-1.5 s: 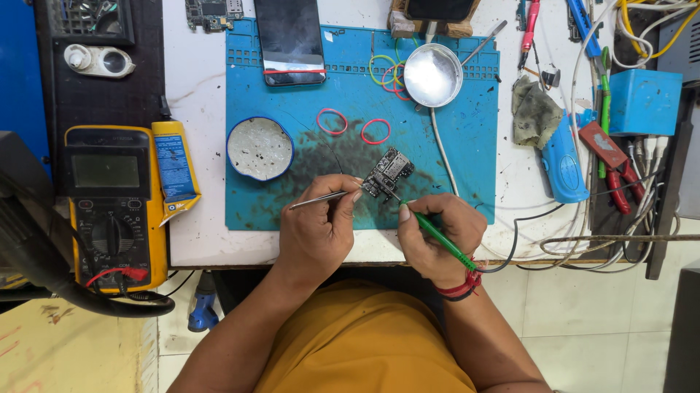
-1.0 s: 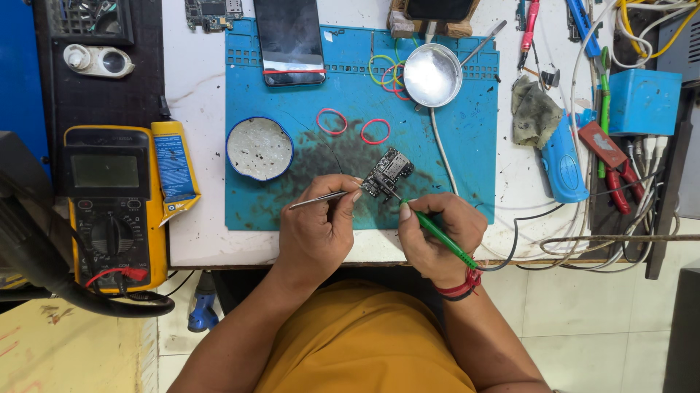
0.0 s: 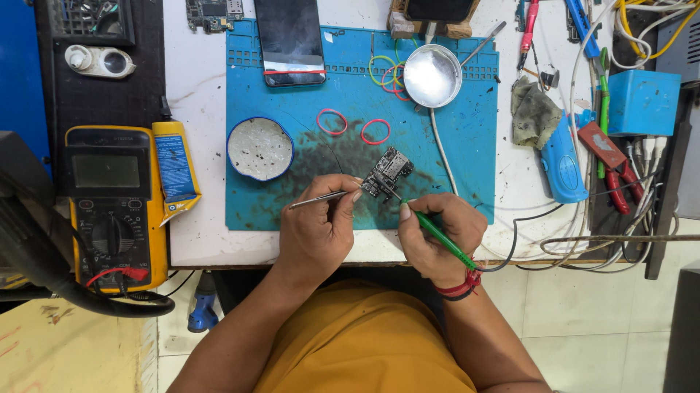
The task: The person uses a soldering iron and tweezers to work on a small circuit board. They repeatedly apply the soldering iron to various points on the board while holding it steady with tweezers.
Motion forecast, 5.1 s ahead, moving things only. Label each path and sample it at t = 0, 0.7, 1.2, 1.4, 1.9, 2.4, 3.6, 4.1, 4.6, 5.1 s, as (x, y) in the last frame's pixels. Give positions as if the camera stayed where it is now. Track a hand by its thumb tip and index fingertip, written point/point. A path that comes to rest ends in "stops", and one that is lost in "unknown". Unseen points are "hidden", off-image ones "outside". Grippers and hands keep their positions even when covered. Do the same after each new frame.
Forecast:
green soldering iron: (423, 221) (423, 219) (431, 211) (416, 196) (415, 198) (413, 199) (431, 220) stops
metal tweezers: (326, 196) (327, 196) (318, 195) (328, 196) (310, 198) (316, 198) (329, 199) stops
small black circuit board: (387, 172) (388, 171) (388, 173) (384, 172) (373, 180) (369, 181) (366, 173) stops
right hand: (408, 205)/(417, 207) (407, 202)/(416, 204) (407, 189)/(414, 176) (392, 199)/(402, 168) (400, 197)/(401, 164) (401, 204)/(397, 176) (414, 209)/(424, 206) stops

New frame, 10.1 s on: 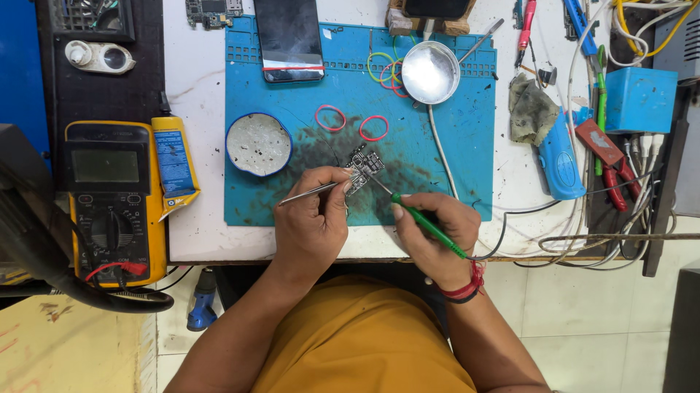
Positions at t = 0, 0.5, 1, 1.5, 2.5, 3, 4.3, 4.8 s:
green soldering iron: (417, 216) (415, 216) (417, 215) (415, 216) (415, 219) (427, 222) (463, 195) (437, 203)
metal tweezers: (316, 190) (316, 190) (316, 190) (315, 191) (316, 190) (295, 192) (315, 152) (332, 155)
small black circuit board: (362, 168) (362, 168) (361, 168) (361, 169) (361, 169) (358, 176) (370, 137) (368, 134)
left hand: (346, 181)/(343, 173) (345, 182)/(343, 174) (345, 182)/(342, 174) (344, 181)/(341, 174) (344, 182)/(341, 174) (330, 186)/(324, 173) (351, 154)/(354, 147) (363, 157)/(360, 151)
right hand: (399, 207)/(406, 198) (399, 205)/(406, 197) (399, 205)/(406, 197) (397, 207)/(404, 199) (401, 209)/(406, 204) (413, 209)/(422, 204) (444, 181)/(443, 168) (417, 192)/(426, 189)

